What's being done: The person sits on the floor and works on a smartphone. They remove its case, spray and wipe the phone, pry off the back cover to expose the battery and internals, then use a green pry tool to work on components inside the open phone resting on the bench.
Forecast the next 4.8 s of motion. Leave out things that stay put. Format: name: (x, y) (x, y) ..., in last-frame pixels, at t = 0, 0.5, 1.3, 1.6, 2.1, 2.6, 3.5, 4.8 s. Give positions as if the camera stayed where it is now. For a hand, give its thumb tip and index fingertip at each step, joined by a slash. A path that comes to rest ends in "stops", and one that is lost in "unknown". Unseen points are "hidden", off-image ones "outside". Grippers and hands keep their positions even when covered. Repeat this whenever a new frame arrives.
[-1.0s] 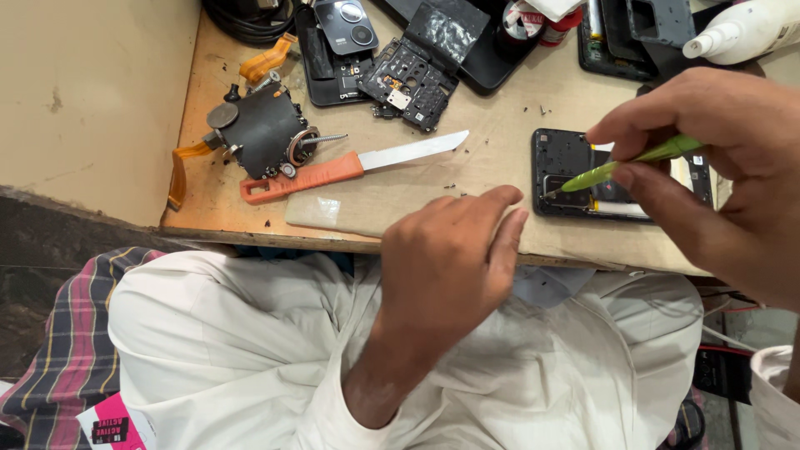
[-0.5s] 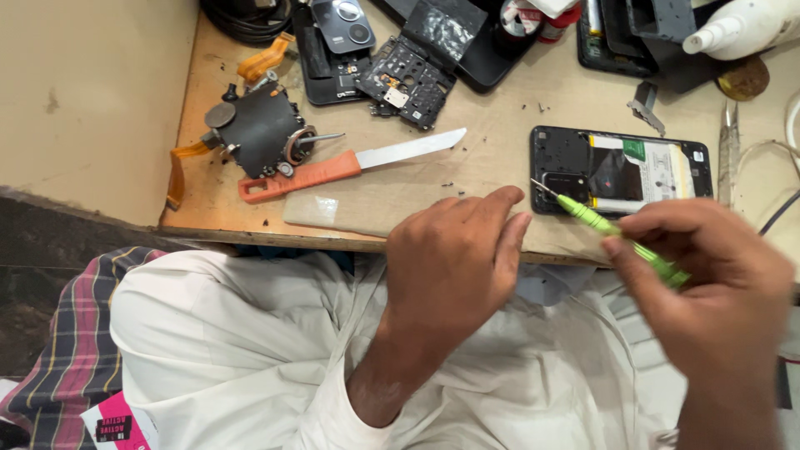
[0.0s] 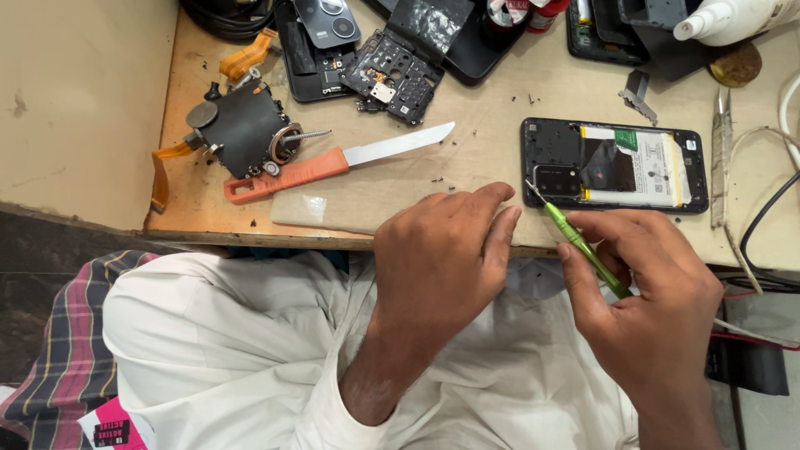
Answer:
green screwdriver pry tool: (580, 243) (581, 238) (576, 238) (574, 237) (644, 245) (662, 239) (618, 245) (608, 240)
left hand: (513, 215)/(505, 192) (516, 213)/(506, 196) (514, 216)/(506, 198) (515, 217)/(504, 197) (515, 216)/(504, 196) (538, 223)/(537, 172) (550, 221)/(543, 143) (542, 212)/(540, 167)
right hand: (568, 249)/(581, 214) (566, 241)/(581, 213) (563, 243)/(579, 216) (565, 240)/(582, 215) (636, 247)/(640, 223) (646, 231)/(648, 211) (612, 243)/(615, 226) (600, 239)/(604, 220)

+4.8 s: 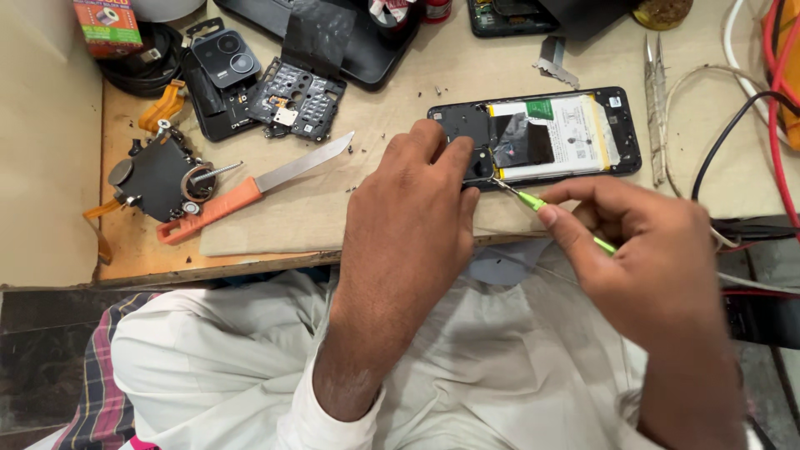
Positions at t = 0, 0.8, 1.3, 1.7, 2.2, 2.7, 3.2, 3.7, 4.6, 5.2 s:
green screwdriver pry tool: (556, 215) (550, 222) (541, 225) (532, 225) (528, 226) (525, 229) (529, 230) (579, 232) (609, 124) (584, 124)
small black camera lens cover: (478, 164) (478, 164) (478, 164) (478, 164) (479, 164) (465, 143) (449, 120) (213, 107) (242, 117) (242, 117)
left hand: (476, 198)/(463, 155) (474, 189)/(454, 163) (471, 186)/(460, 166) (470, 186)/(459, 165) (478, 189)/(465, 155) (461, 175)/(462, 165) (444, 111)/(436, 117) (242, 93)/(227, 70) (481, 210)/(449, 120) (483, 205)/(439, 116)
right hand: (547, 215)/(549, 195) (531, 219)/(541, 192) (525, 217)/(534, 200) (519, 217)/(532, 203) (513, 216)/(528, 202) (512, 215)/(527, 204) (522, 224)/(536, 207) (575, 250)/(584, 223) (584, 134)/(636, 29) (559, 139)/(598, 60)

